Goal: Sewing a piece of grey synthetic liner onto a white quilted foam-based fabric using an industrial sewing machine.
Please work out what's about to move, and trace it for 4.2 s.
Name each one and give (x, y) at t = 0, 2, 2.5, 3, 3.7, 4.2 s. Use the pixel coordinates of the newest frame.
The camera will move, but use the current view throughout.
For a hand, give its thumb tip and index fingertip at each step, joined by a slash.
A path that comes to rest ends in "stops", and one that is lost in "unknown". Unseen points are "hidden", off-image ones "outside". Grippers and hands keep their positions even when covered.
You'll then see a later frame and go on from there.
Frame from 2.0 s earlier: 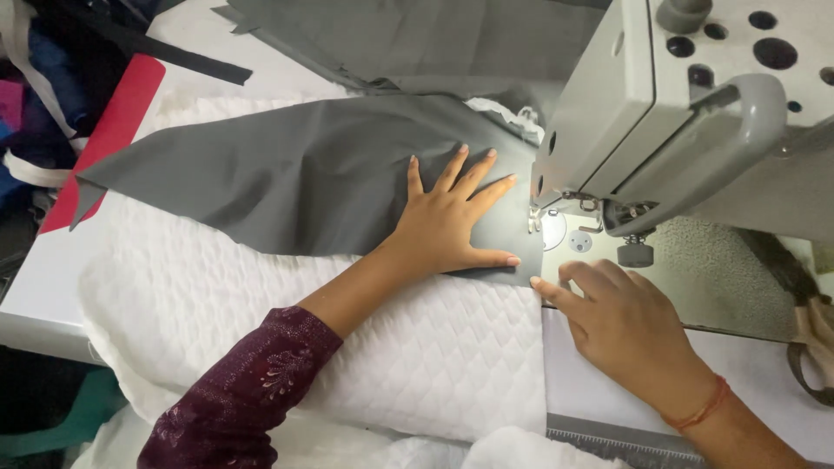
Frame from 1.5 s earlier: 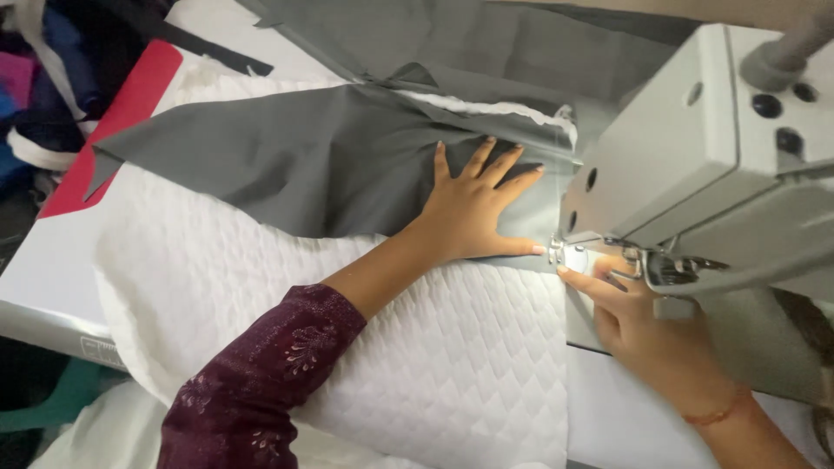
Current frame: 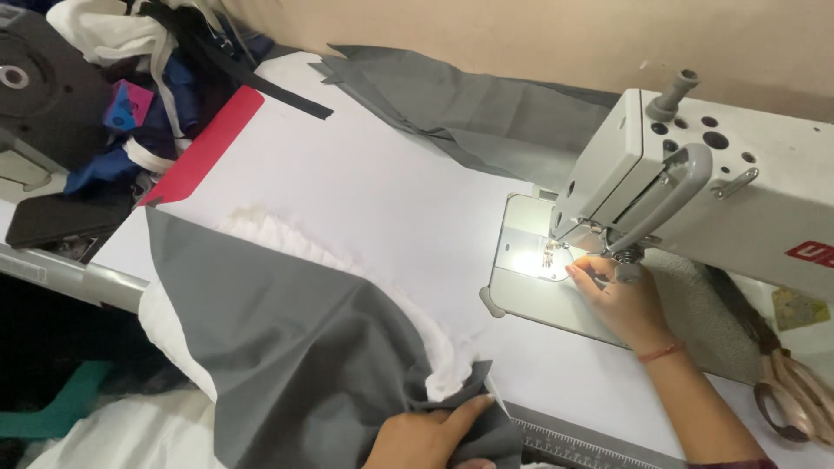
grey liner piece: (306, 352) hidden hidden (378, 428) hidden hidden
right hand: (571, 272)/(578, 269) (594, 261)/(604, 277) (585, 249)/(593, 249) (588, 254)/(602, 269) (558, 292)/(565, 271) (556, 285)/(571, 259)

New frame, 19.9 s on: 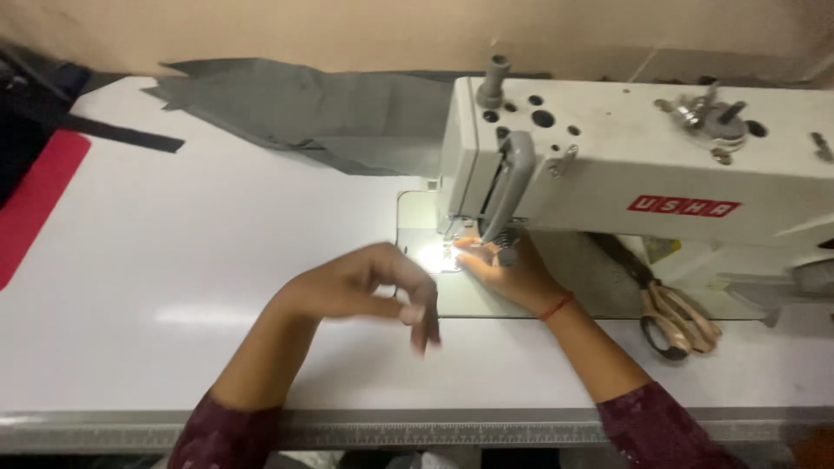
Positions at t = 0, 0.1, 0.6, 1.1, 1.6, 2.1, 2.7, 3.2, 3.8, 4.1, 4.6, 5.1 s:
left hand: (411, 315)/(411, 335) (415, 267)/(413, 281) (418, 247)/(414, 261) (448, 289)/(444, 287) (454, 307)/(435, 308) (457, 308)/(438, 306) (456, 310)/(436, 308) (448, 306)/(428, 305) (450, 309)/(428, 309) (455, 309)/(440, 306) (456, 311)/(436, 307) (453, 308)/(443, 305)
right hand: (461, 261)/(460, 248) (460, 263)/(458, 247) (462, 257)/(471, 254) (474, 300)/(479, 296) (488, 255)/(484, 244) (466, 262)/(460, 251) (447, 251)/(449, 246) (470, 266)/(467, 259) (442, 258)/(445, 252) (448, 259)/(449, 249) (451, 256)/(453, 253) (467, 310)/(473, 307)

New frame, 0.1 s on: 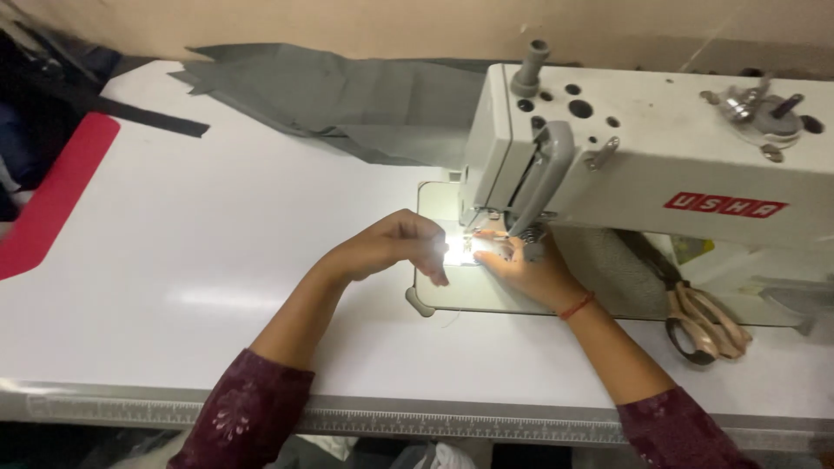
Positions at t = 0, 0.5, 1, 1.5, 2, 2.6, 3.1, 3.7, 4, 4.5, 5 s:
left hand: (438, 261)/(435, 275) (439, 242)/(434, 256) (468, 285)/(464, 283) (474, 303)/(454, 303) (477, 305)/(457, 302) (475, 307)/(456, 303) (468, 302)/(447, 300) (470, 305)/(448, 305) (475, 305)/(460, 302) (476, 307)/(455, 303) (473, 305)/(462, 301)
right hand: (480, 260)/(478, 244) (482, 254)/(492, 251) (493, 298)/(499, 294) (509, 253)/(505, 242) (485, 259)/(480, 248) (468, 248)/(469, 242) (490, 263)/(487, 256) (462, 254)/(465, 248) (468, 255)/(469, 246) (471, 253)/(473, 250) (486, 308)/(493, 305)

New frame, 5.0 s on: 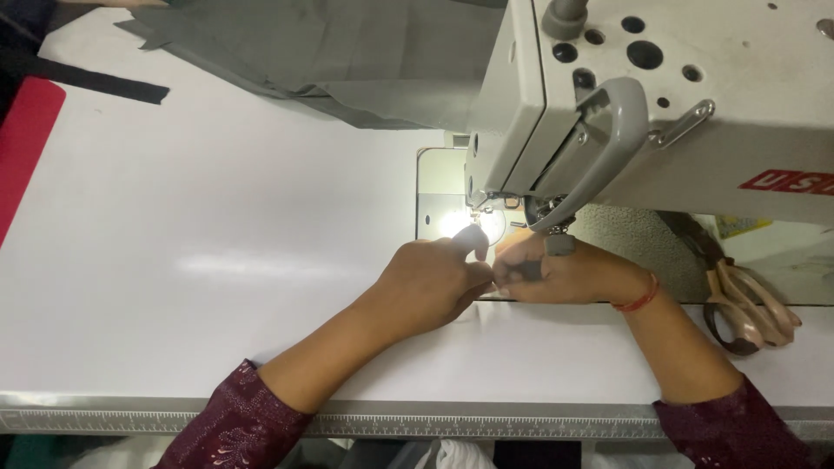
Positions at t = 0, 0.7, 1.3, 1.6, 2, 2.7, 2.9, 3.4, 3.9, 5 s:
large brass-handled scissors: (723, 268) (731, 275) (601, 390) (599, 385) (711, 318) (727, 294) stops
left hand: (491, 289)/(478, 284) (508, 350)/(488, 338) (508, 357)/(494, 342) (510, 356)/(499, 341) (513, 368)/(499, 352) (520, 367)/(496, 351) (517, 363)/(495, 348) (514, 361)/(496, 347) (514, 366)/(496, 350) (267, 413)/(264, 411)
right hand: (505, 289)/(513, 286) (723, 316)/(720, 286) (693, 440)/(628, 393) (655, 443)/(625, 391) (717, 380)/(713, 330) (493, 227)/(491, 225) (489, 234)/(491, 233) (484, 239)/(489, 237) (512, 217)/(519, 211) (496, 309)/(497, 277)

